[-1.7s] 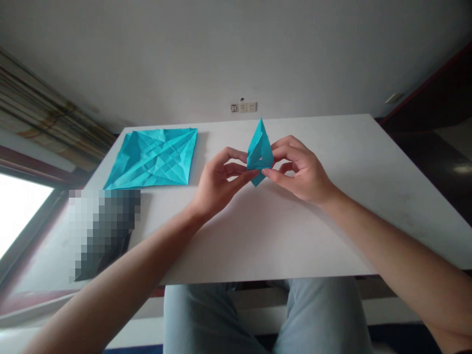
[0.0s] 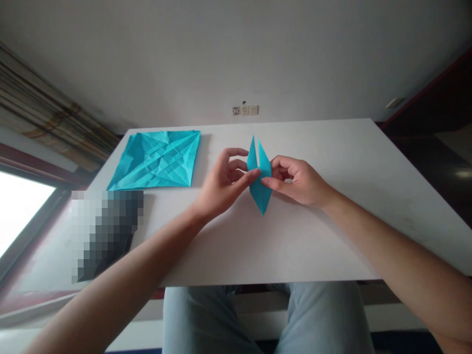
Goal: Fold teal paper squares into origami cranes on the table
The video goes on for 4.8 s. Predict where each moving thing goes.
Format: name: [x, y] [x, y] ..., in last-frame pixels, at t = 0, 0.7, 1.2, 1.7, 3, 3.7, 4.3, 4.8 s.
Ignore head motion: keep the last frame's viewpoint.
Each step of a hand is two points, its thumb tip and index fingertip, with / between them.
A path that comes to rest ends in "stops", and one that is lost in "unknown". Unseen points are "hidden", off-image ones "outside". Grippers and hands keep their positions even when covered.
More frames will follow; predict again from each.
teal origami crane: [260, 177] [262, 174] [266, 177] [261, 177] [267, 186] [266, 185] [261, 179] [256, 173]
left hand: [266, 172]/[248, 157] [261, 175]/[249, 170] [270, 182]/[250, 167] [271, 185]/[256, 170] [272, 188]/[259, 188] [273, 189]/[259, 187] [267, 180]/[254, 182] [269, 174]/[250, 176]
right hand: [257, 185]/[269, 181] [262, 178]/[272, 164] [262, 177]/[267, 185] [260, 189]/[265, 186] [280, 163]/[291, 152] [280, 170]/[287, 165] [275, 164]/[286, 158] [278, 154]/[278, 153]

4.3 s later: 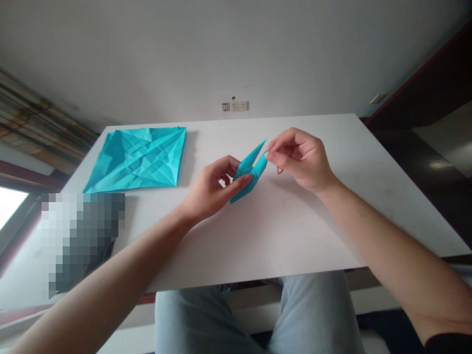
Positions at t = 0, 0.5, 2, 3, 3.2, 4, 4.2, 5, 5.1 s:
teal origami crane: [249, 176] [244, 170] [297, 127] [338, 125] stops
creased teal paper square: [139, 157] [139, 157] [139, 157] [139, 157] [139, 157] [144, 155] [149, 128] [268, 180] [266, 175]
left hand: [255, 177]/[242, 179] [255, 171]/[238, 173] [245, 162]/[232, 151] [240, 173]/[240, 160] [222, 166]/[213, 146] [164, 172]/[168, 172] [124, 142]/[131, 144] [243, 129]/[227, 134] [238, 133]/[227, 136]
right hand: [262, 160]/[273, 154] [263, 150]/[265, 149] [303, 118]/[312, 122] [356, 113]/[375, 94] [319, 126]/[327, 109] [286, 150]/[282, 142] [285, 153]/[281, 143] [293, 144]/[279, 145] [285, 150]/[278, 148]

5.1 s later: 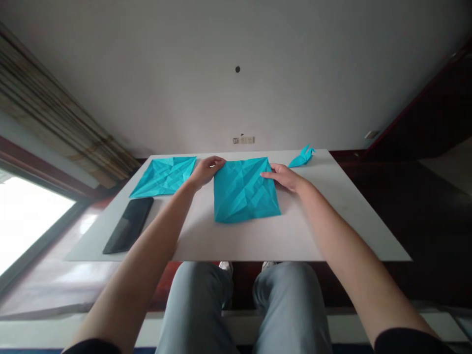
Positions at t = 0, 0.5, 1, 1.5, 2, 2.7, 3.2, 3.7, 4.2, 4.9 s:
creased teal paper square: [245, 189] [243, 170] [243, 167] [242, 168] [241, 163] [248, 178] [241, 179] [246, 180] [237, 168] [244, 170]
left hand: [229, 162]/[224, 164] [230, 169]/[224, 169] [227, 167]/[222, 165] [227, 167]/[223, 159] [218, 153]/[212, 151] [243, 173]/[238, 180] [236, 170]/[232, 172] [239, 170]/[233, 174] [218, 153]/[215, 159] [238, 170]/[233, 170]
right hand: [258, 173]/[257, 172] [259, 169]/[261, 167] [263, 164]/[269, 164] [261, 166]/[264, 158] [267, 150]/[273, 151] [262, 153]/[269, 154] [261, 158]/[267, 150] [253, 168]/[261, 171] [259, 160]/[264, 162] [261, 159]/[262, 164]

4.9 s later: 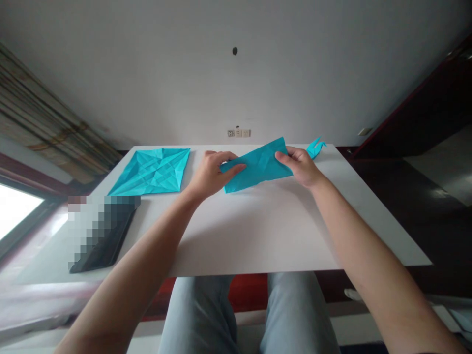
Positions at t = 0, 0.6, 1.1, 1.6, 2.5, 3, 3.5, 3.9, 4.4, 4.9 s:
creased teal paper square: [256, 165] [261, 145] [256, 157] [253, 161] [257, 166] [261, 164] [243, 166] [249, 170] [255, 170] [251, 179]
left hand: [245, 165]/[238, 164] [252, 157]/[240, 169] [247, 161]/[240, 156] [244, 163]/[245, 159] [250, 158]/[235, 172] [251, 164]/[240, 175] [234, 149]/[225, 161] [238, 154]/[233, 153] [242, 166]/[245, 153] [247, 170]/[232, 175]
right hand: [276, 152]/[272, 158] [260, 156]/[263, 160] [266, 152]/[271, 138] [259, 163]/[259, 157] [267, 150]/[274, 164] [268, 149]/[270, 157] [267, 152]/[267, 160] [259, 159]/[264, 168] [262, 157]/[263, 155] [282, 142]/[263, 161]

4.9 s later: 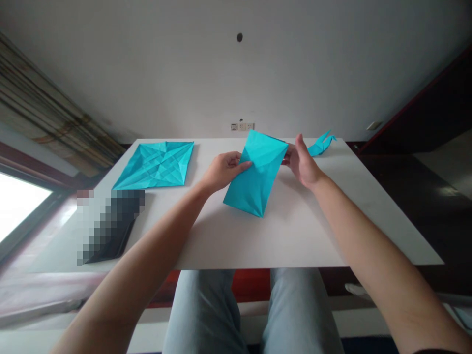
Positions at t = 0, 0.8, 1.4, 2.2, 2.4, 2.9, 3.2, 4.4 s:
creased teal paper square: [257, 173] [254, 175] [253, 167] [250, 166] [249, 156] [249, 166] [252, 170] [265, 188]
left hand: [253, 164]/[237, 169] [250, 166]/[241, 171] [244, 157]/[240, 154] [244, 153]/[244, 149] [239, 148]/[241, 150] [231, 169]/[237, 167] [247, 179]/[245, 165] [253, 200]/[258, 177]
right hand: [291, 135]/[269, 155] [270, 157]/[276, 156] [272, 153]/[269, 139] [275, 148]/[274, 146] [280, 144]/[276, 143] [264, 192]/[261, 185] [260, 180]/[255, 180] [263, 181]/[255, 175]

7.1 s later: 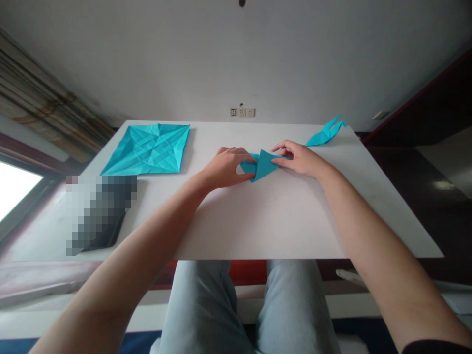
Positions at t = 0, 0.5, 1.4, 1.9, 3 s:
creased teal paper square: [261, 165] [264, 165] [265, 149] [262, 131] [262, 157]
left hand: [252, 172]/[255, 164] [258, 175]/[262, 156] [251, 155]/[248, 157] [243, 139]/[237, 144] [254, 164]/[250, 167]
right hand: [269, 163]/[271, 154] [279, 164]/[280, 155] [280, 160]/[284, 156] [291, 135]/[294, 137] [278, 152]/[277, 149]

